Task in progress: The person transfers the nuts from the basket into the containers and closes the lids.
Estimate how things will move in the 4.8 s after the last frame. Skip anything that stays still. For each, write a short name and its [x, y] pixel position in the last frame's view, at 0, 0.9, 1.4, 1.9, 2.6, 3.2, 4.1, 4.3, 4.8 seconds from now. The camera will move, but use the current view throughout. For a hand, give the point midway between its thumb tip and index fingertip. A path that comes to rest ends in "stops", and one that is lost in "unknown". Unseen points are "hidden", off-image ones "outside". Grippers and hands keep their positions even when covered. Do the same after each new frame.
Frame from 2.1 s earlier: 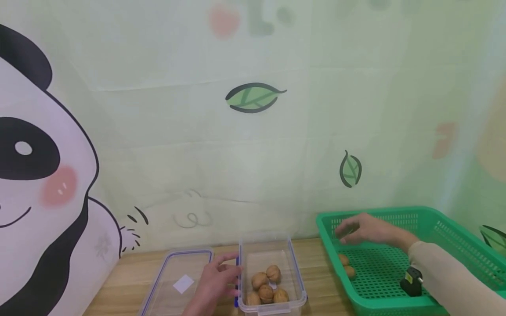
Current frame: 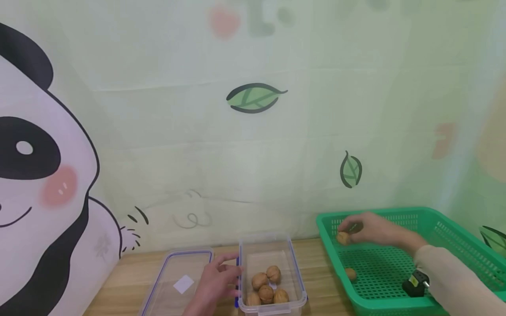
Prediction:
walnut: [343, 238] [328, 215] [311, 227] [297, 238] [280, 264] [272, 288] [268, 305] stops
right hand: [331, 231] [318, 210] [304, 221] [291, 233] [275, 256] [266, 277] [267, 283] [267, 282] [266, 277]

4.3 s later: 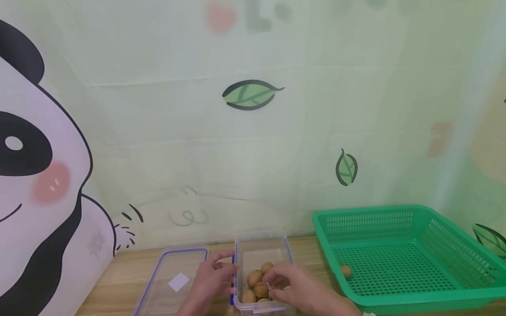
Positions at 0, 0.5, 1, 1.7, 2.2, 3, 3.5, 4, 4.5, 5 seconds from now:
right hand: [262, 280] [262, 275] [267, 264] [280, 245] [302, 227] [324, 227] [329, 235] [333, 247] [334, 259] [334, 259]

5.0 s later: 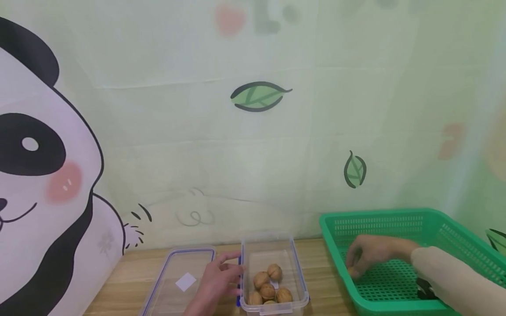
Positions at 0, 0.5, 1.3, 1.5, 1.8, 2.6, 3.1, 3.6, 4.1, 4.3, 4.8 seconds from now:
walnut: [353, 273] [352, 242] [338, 216] [332, 215] [324, 216] [297, 241] [285, 258] [282, 271] [278, 278] stops
right hand: [341, 262] [339, 238] [326, 212] [321, 210] [315, 211] [289, 234] [280, 249] [275, 262] [271, 272] stops

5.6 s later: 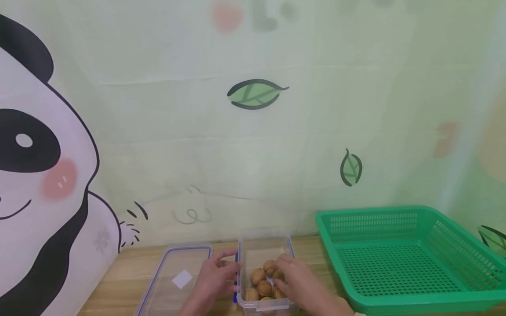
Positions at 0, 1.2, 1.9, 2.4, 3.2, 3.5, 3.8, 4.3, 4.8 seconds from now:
clear lid with blue seal: [179, 281] [179, 281] [179, 281] [179, 281] [173, 282] [166, 269] [171, 258] [211, 246] [255, 229]
left hand: [239, 249] [188, 228] [149, 239] [153, 256] [152, 262] [147, 248] [149, 238] [183, 224] [221, 215]
right hand: [267, 268] [224, 244] [191, 251] [202, 261] [202, 267] [197, 253] [203, 242] [241, 230] [279, 213]

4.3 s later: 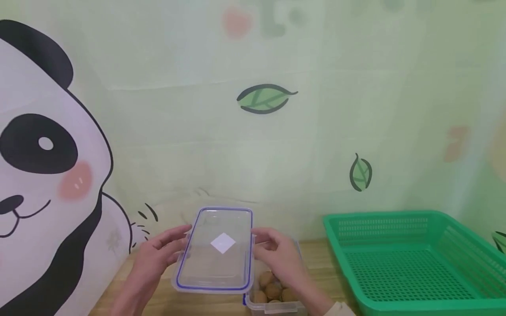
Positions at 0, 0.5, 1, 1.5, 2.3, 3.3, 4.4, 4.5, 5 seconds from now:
clear lid with blue seal: [220, 248] [263, 231] [273, 224] [273, 218] [276, 230] [277, 257] [269, 263] stops
left hand: [191, 225] [229, 217] [236, 217] [239, 219] [242, 220] [247, 245] [241, 251] stops
right hand: [249, 233] [287, 216] [293, 219] [294, 213] [296, 215] [292, 247] [282, 249] stops

